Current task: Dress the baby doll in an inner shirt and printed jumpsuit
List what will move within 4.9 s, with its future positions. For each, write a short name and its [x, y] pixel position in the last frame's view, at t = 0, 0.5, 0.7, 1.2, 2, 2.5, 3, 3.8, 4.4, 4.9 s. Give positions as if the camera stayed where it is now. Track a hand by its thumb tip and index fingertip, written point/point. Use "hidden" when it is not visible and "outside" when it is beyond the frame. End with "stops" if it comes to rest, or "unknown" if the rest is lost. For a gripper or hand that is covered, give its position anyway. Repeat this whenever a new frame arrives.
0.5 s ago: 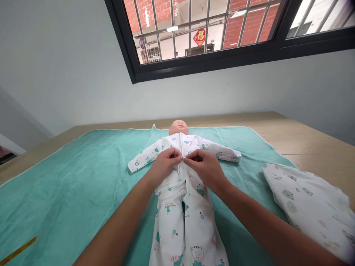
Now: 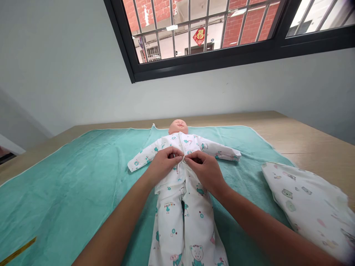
white printed baby shirt: [182, 151] [182, 151] [183, 151] [183, 151] [181, 155] [180, 157] stops
left hand: [183, 157]/[183, 158] [183, 159]/[181, 158] [183, 158]/[181, 159] [185, 159]/[183, 159] [147, 149]/[147, 147] [133, 158]/[132, 156] [131, 155]/[135, 149] [160, 155]/[163, 145] [158, 151]/[160, 145] [168, 151]/[166, 145]
right hand: [188, 159]/[185, 160] [185, 165]/[183, 162] [187, 163]/[183, 162] [193, 160]/[189, 160] [216, 151]/[220, 157] [234, 151]/[240, 155] [235, 149]/[239, 152] [203, 156]/[205, 142] [202, 153]/[200, 145] [192, 156]/[195, 143]

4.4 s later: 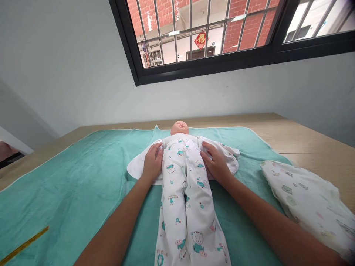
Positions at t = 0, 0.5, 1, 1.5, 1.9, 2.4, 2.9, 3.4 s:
left hand: [161, 149]/[164, 144] [171, 150]/[168, 144] [171, 150]/[169, 147] stops
right hand: [202, 152]/[201, 144] [193, 154]/[196, 142] stops

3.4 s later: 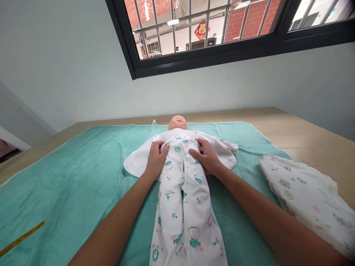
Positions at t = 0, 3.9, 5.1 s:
white printed baby shirt: [181, 152] [163, 159] [155, 164]
left hand: [167, 145]/[166, 144] [144, 142]/[147, 146] [140, 149]/[136, 142]

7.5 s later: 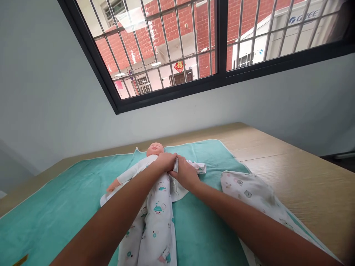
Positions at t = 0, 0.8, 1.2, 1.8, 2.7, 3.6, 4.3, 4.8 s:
white printed baby shirt: [180, 181] [177, 182] [178, 183] [175, 178] [171, 176] [181, 177] [189, 169] [189, 169]
baby doll: [156, 165] [147, 167] [147, 167] [137, 169] [130, 170] [148, 168] [162, 158] [162, 158]
left hand: [171, 167]/[174, 162] [160, 165]/[163, 160] [170, 169]/[171, 164] [160, 164]/[158, 162] [153, 157]/[149, 156] [173, 161]/[172, 159] [136, 179]/[141, 171] [130, 174]/[136, 167]
right hand: [172, 170]/[175, 157] [182, 167]/[179, 161] [178, 167]/[180, 162] [188, 162]/[186, 161] [191, 161]/[187, 161] [189, 157]/[187, 158] [189, 154]/[189, 156] [192, 152]/[192, 153]

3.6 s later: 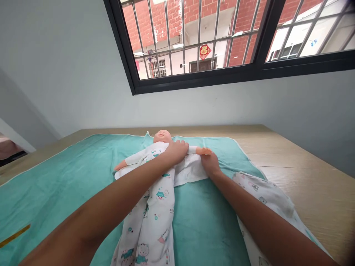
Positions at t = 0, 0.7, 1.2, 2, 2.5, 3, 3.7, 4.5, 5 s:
white printed baby shirt: [190, 168] [200, 163] stops
white printed baby pants: [150, 214] [150, 214] [150, 214] [150, 214] [150, 214] [150, 214] [150, 214] [162, 190] [162, 192]
baby doll: [158, 153] [173, 147] stops
teal towel: [92, 186] [92, 186] [92, 186] [114, 166] [125, 159] [114, 187] stops
left hand: [186, 151]/[185, 150] [150, 161]/[155, 155] [143, 156]/[149, 150] [151, 150]/[155, 146] [155, 146]/[158, 142] [153, 146]/[156, 145] [156, 145]/[158, 143] [159, 148]/[155, 153] [161, 159]/[156, 153]
right hand: [203, 151]/[199, 152] [204, 148]/[203, 150] [207, 146]/[206, 147] [230, 138]/[232, 139] [233, 131]/[236, 130] [220, 128]/[220, 129] [180, 147]/[182, 144] [178, 147]/[184, 154] [173, 163]/[179, 154]

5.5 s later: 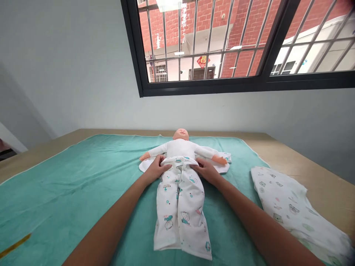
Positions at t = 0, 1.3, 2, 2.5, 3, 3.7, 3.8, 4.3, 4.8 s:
white printed baby pants: [180, 203] [181, 209] [182, 218] [180, 225] [179, 224] [178, 220] [178, 220] [178, 222] [179, 218]
left hand: [171, 165]/[166, 160] [167, 205]/[171, 171] [164, 229]/[165, 180] [159, 262]/[167, 190] [159, 240]/[171, 194] [164, 223]/[166, 187] [164, 221]/[166, 187] [164, 222]/[161, 200] [161, 207]/[154, 207]
right hand: [191, 164]/[195, 168] [192, 203]/[190, 177] [192, 213]/[190, 187] [187, 240]/[192, 185] [189, 232]/[191, 206] [189, 214]/[200, 215] [191, 211]/[203, 216] [192, 216]/[199, 209] [196, 208]/[207, 211]

